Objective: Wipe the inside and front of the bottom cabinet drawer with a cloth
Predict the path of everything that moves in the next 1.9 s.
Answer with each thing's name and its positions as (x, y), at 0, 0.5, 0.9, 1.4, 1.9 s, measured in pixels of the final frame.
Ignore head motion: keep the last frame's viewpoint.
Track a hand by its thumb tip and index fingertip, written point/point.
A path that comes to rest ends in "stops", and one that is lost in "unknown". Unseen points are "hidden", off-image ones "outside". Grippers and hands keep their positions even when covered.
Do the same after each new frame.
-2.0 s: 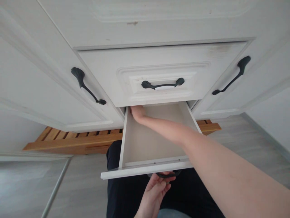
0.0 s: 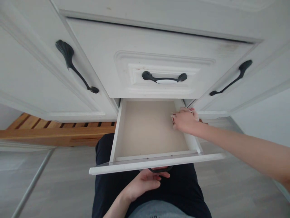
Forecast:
small pinkish cloth: hidden (157, 103) (126, 104) (122, 149) (128, 104)
left hand: (161, 184)/(167, 168) (160, 171)/(168, 168) (158, 170)/(168, 170) (159, 174)/(166, 168) (158, 173)/(167, 169)

